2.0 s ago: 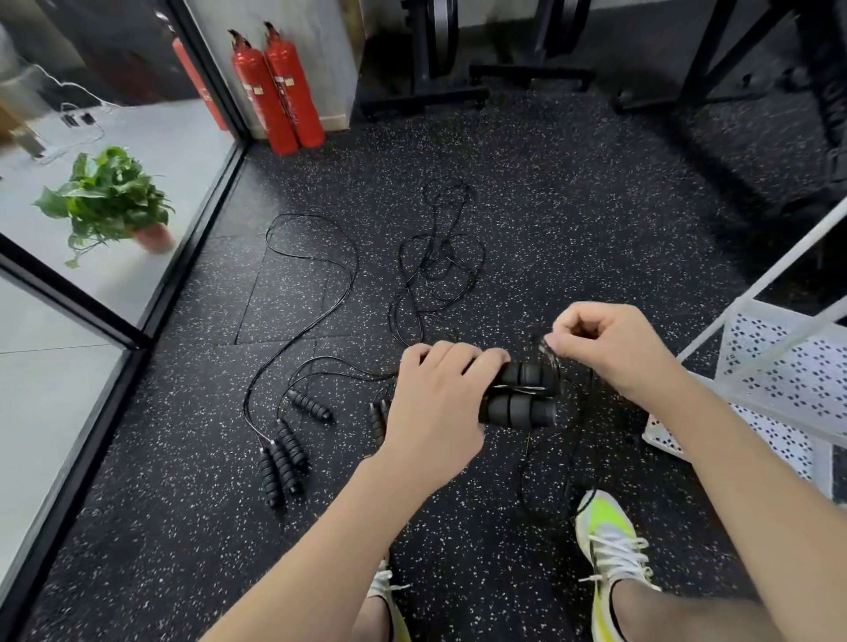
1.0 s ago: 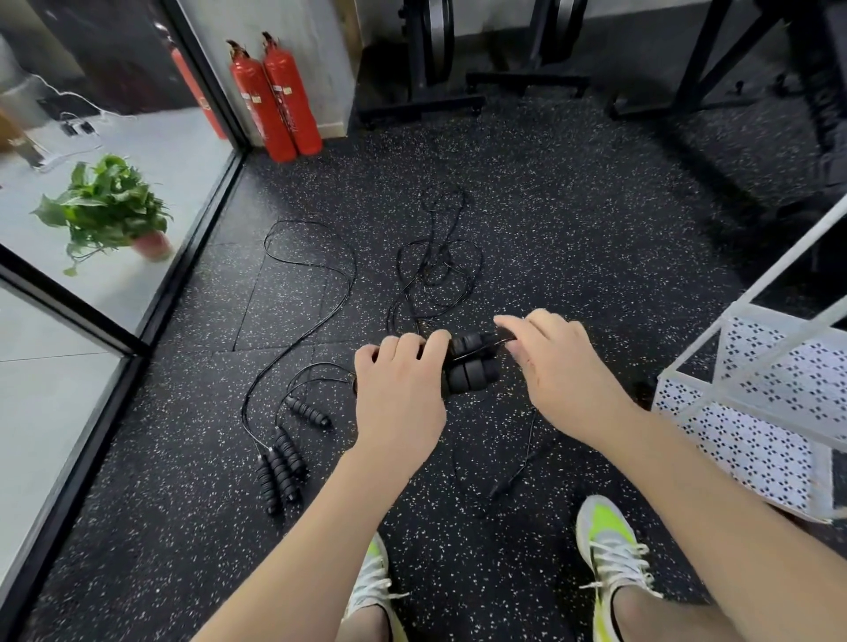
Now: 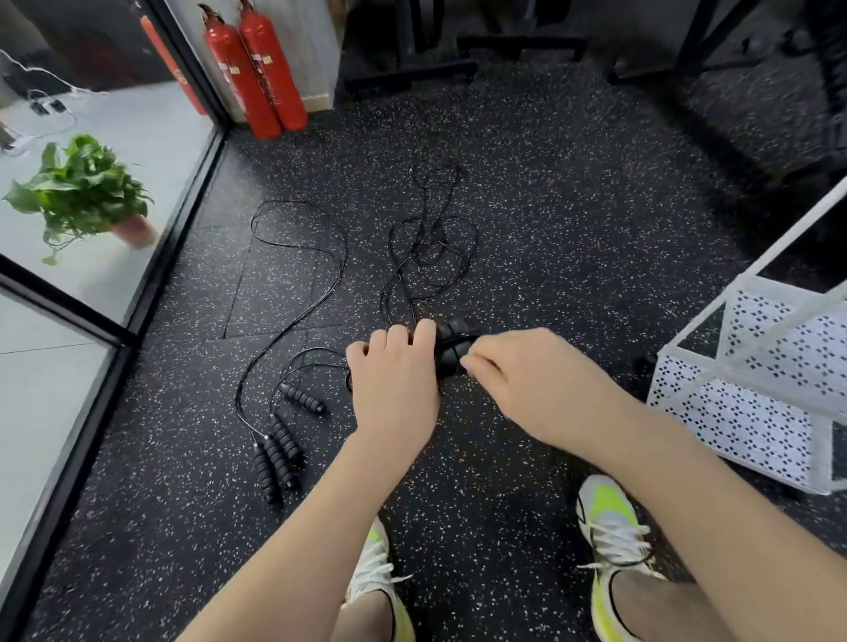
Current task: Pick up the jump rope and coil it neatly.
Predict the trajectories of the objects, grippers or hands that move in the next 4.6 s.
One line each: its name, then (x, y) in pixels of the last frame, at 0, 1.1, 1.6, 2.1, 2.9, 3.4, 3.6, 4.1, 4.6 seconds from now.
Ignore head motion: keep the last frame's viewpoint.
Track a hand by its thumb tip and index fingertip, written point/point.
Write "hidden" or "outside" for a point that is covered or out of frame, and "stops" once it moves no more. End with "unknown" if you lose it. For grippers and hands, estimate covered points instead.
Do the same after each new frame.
black jump rope with foam handles: (447, 352) (439, 337) (460, 320) (446, 322) (457, 355) (449, 323) (455, 325) (450, 325) (448, 352)
left hand: (426, 368)/(424, 334) (417, 361)/(407, 312) (435, 353)/(433, 305) (431, 348)/(414, 317) (433, 375)/(433, 326) (435, 354)/(428, 310) (447, 356)/(435, 318) (443, 348)/(424, 330) (431, 370)/(431, 346)
right hand: (464, 351)/(477, 370) (513, 358)/(530, 353) (506, 313)/(492, 278) (470, 385)/(460, 346) (492, 380)/(490, 367) (496, 317)/(481, 280) (500, 309)/(483, 282) (476, 379)/(469, 307) (440, 373)/(468, 373)

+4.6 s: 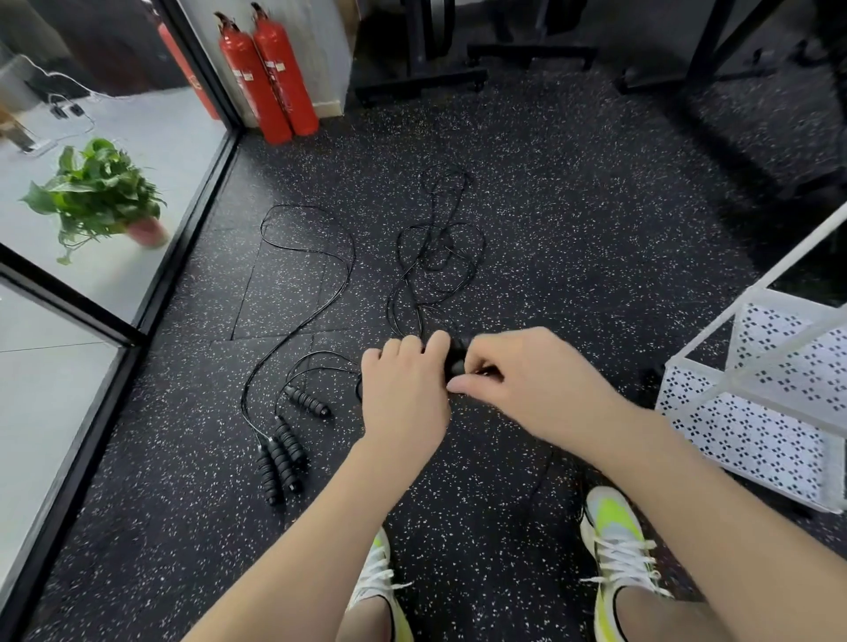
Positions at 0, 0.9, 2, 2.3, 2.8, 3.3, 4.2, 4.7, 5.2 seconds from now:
black jump rope with foam handles: (454, 360) (467, 363) (498, 394) (504, 392) (462, 333) (472, 332) (478, 380) (489, 384) (498, 384)
left hand: (436, 377)/(437, 354) (441, 376)/(450, 335) (453, 411)/(464, 375) (461, 407)/(476, 358) (436, 377)/(423, 338) (457, 371)/(446, 298) (439, 404)/(465, 341) (444, 402)/(473, 342) (447, 404)/(478, 340)
right hand: (445, 381)/(473, 382) (488, 313)/(473, 333) (486, 373)/(495, 357) (509, 350)/(512, 349) (452, 381)/(444, 355) (487, 310)/(479, 350) (484, 375)/(501, 363) (509, 350)/(512, 346) (517, 336)/(514, 355)

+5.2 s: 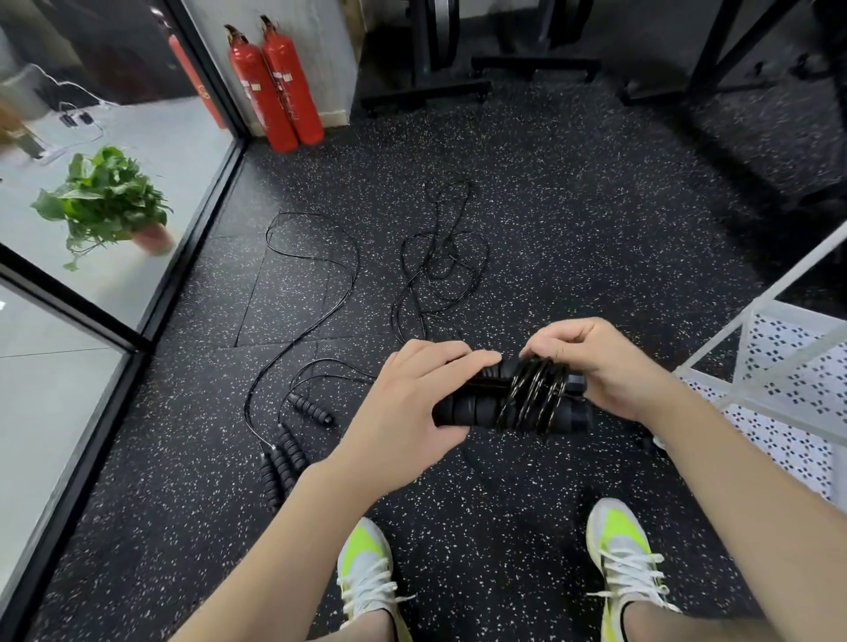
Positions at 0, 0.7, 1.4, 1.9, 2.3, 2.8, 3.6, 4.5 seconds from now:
black jump rope with foam handles: (508, 396) (504, 376) (502, 383) (505, 397) (508, 382) (450, 331) (457, 376) (527, 402)
left hand: (456, 415)/(488, 351) (454, 403)/(476, 334) (446, 406)/(476, 343) (451, 416)/(484, 353) (447, 410)/(482, 343) (410, 369)/(416, 298) (433, 399)/(451, 341) (471, 423)/(502, 352)
right hand: (528, 348)/(524, 366) (529, 307)/(533, 358) (524, 328)/(541, 360) (555, 321)/(548, 345) (522, 337)/(530, 368) (457, 376)/(456, 400) (473, 382)/(479, 377) (513, 346)/(507, 367)

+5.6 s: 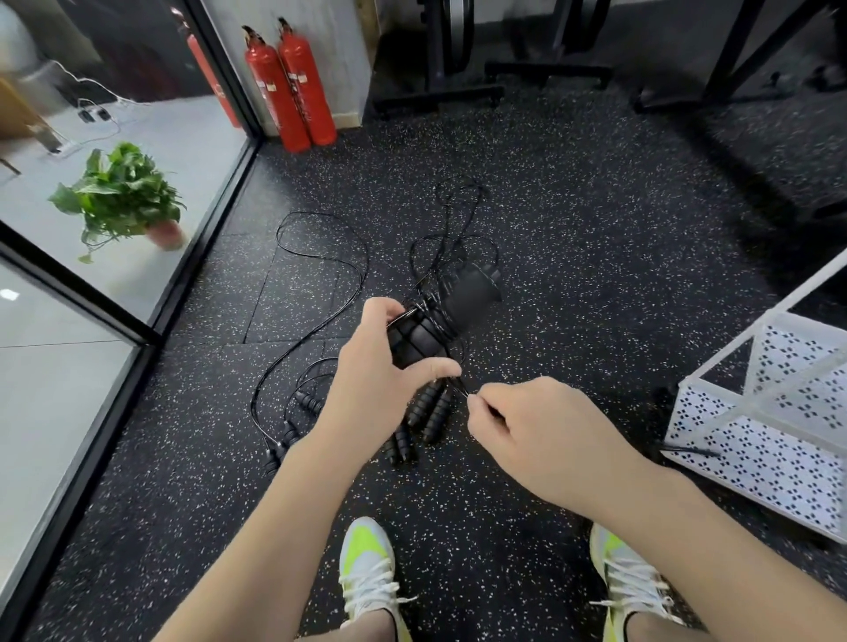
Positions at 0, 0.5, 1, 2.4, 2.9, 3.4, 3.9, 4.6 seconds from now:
black jump rope with foam handles: (437, 322) (468, 333) (484, 353) (562, 430) (526, 349) (506, 343) (444, 349) (469, 342)
left hand: (456, 363)/(408, 320) (439, 331)/(430, 343) (475, 356)/(458, 334) (528, 462)/(525, 350) (521, 414)/(492, 316) (501, 407)/(468, 309) (435, 395)/(409, 324) (434, 381)/(435, 325)
right hand: (472, 402)/(515, 433) (480, 378)/(499, 398) (497, 378)/(517, 385) (522, 399)/(531, 369) (521, 408)/(519, 416) (503, 387)/(504, 405) (526, 338)/(513, 330) (537, 423)/(547, 363)

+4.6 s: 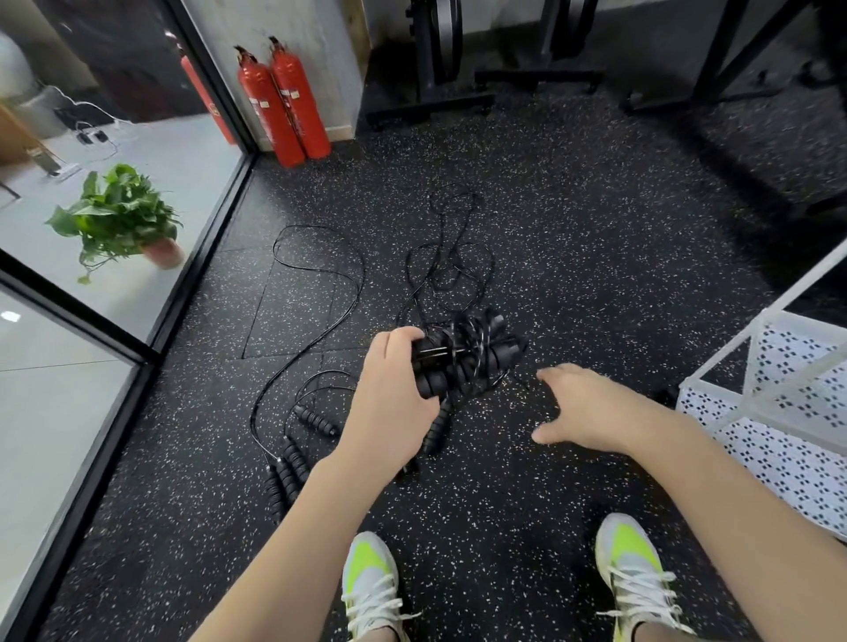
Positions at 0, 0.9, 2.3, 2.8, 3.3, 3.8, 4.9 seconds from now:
black jump rope with foam handles: (461, 355) (448, 359) (441, 374) (468, 406) (469, 402) (451, 370) (457, 372)
left hand: (426, 395)/(426, 339) (428, 386)/(416, 337) (411, 408)/(410, 358) (445, 427)/(473, 370) (428, 423)/(453, 367) (414, 412)/(432, 350) (430, 395)/(426, 368)
right hand: (532, 434)/(541, 372) (512, 413)/(526, 362) (537, 444)/(547, 397) (474, 394)/(466, 374) (481, 389)/(511, 378) (476, 407)/(478, 336) (507, 337)/(490, 385)

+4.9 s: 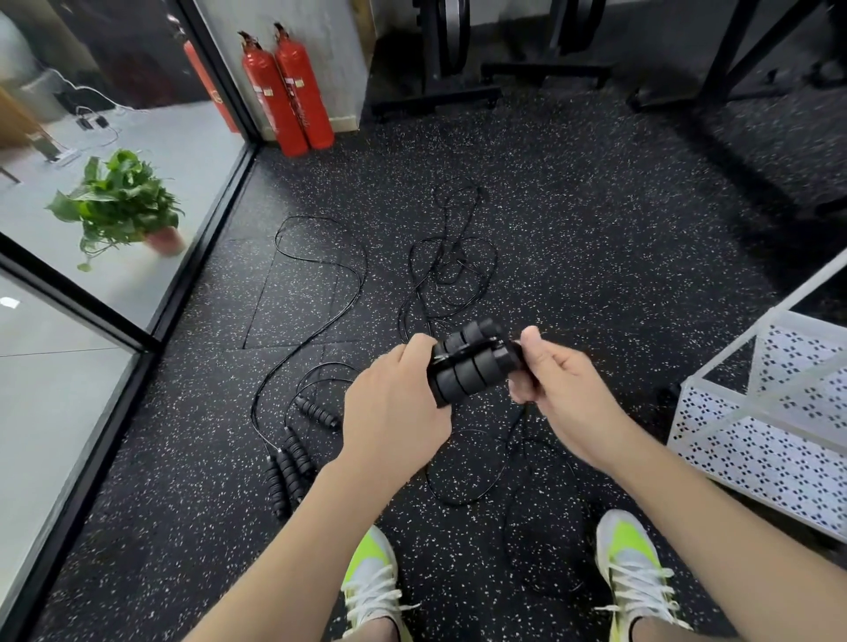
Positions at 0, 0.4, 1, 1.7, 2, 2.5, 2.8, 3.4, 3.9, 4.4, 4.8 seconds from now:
black jump rope with foam handles: (466, 364) (463, 349) (492, 395) (482, 381) (478, 373) (441, 348) (464, 351) (455, 361) (508, 403) (473, 356) (465, 368)
left hand: (438, 387)/(434, 360) (435, 371)/(423, 348) (445, 423)/(462, 373) (433, 405)/(453, 360) (432, 397)/(449, 353) (411, 377)/(407, 341) (433, 377)/(435, 346) (435, 387)/(416, 358) (454, 426)/(477, 367) (432, 387)/(437, 344) (423, 379)/(423, 357)
right hand: (520, 329)/(499, 378) (460, 391)/(473, 419) (506, 401)/(520, 374) (497, 345)/(481, 365) (504, 332)/(483, 347) (497, 366)/(494, 349) (509, 343)/(495, 336) (459, 400)/(474, 409) (519, 358)/(526, 353) (485, 394)/(479, 416) (454, 425)/(468, 439)

